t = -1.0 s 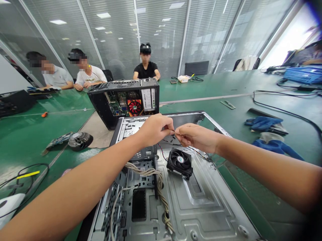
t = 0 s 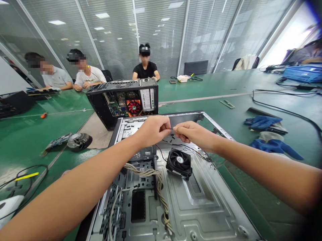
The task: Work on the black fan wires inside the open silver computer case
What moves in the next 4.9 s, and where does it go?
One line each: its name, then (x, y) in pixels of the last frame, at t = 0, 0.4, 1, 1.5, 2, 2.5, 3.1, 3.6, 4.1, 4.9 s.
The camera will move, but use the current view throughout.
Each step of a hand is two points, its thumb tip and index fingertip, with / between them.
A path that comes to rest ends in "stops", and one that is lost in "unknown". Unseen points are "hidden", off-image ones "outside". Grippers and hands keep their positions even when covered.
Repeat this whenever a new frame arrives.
right hand: (173, 130)/(178, 138) (171, 135)/(177, 142) (171, 136)/(178, 142) (172, 136)/(177, 142) (171, 136)/(177, 142) (172, 130)/(176, 143) (171, 132)/(177, 140) stops

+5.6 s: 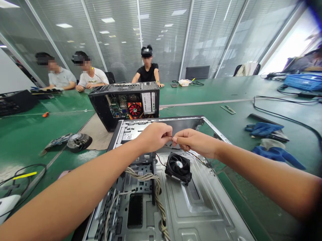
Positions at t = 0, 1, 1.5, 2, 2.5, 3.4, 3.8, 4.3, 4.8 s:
right hand: (170, 141)/(175, 147) (172, 144)/(178, 149) (172, 144)/(180, 149) (172, 144)/(182, 148) (173, 141)/(182, 147) (173, 139)/(183, 144) (172, 140)/(183, 145) (172, 139)/(183, 144) (172, 140)/(181, 146)

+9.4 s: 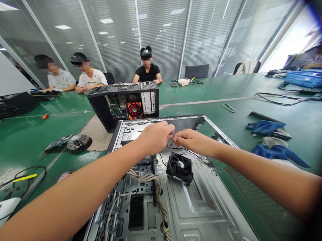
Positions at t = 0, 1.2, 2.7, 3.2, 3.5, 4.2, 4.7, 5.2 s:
left hand: (169, 135)/(168, 138) (170, 137)/(169, 140) (170, 139)/(169, 142) stops
right hand: (173, 139)/(178, 148) (174, 142)/(180, 148) (173, 144)/(178, 151) stops

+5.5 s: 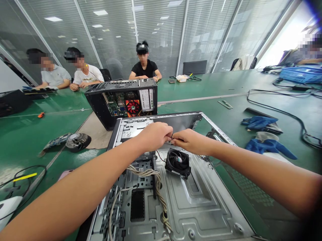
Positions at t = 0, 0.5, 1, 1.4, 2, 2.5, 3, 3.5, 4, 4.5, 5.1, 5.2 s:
thin black and red fan wires: (171, 139) (172, 139) (172, 139) (172, 139) (172, 140) (172, 141) (173, 141) (174, 142) (173, 141) (172, 139) (173, 133) (173, 132)
right hand: (172, 142)/(179, 148) (172, 143)/(178, 149) (172, 143)/(177, 149) (172, 142)/(178, 148) (173, 143)/(175, 149) (173, 143)/(176, 149) (173, 143)/(178, 149) (173, 143)/(181, 150) (172, 144)/(180, 151) (173, 143)/(176, 149) (174, 134)/(174, 142) (174, 135)/(174, 142)

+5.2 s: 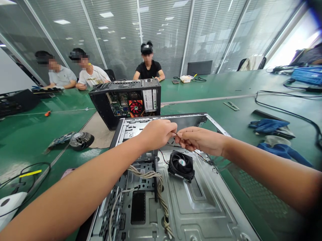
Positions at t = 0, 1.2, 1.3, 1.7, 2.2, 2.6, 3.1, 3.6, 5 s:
thin black and red fan wires: (176, 134) (175, 139) (175, 139) (175, 141) stops
left hand: (173, 133)/(172, 135) (174, 138)/(171, 139) (173, 138)/(171, 139) (172, 139)/(171, 142) (174, 141)/(172, 143) (171, 140)/(171, 142) (173, 139)/(170, 141) (171, 139)/(169, 140) (172, 142)/(171, 141)
right hand: (177, 137)/(177, 144) (176, 145)/(176, 145) (175, 145)/(175, 145) (177, 147)/(177, 148) stops

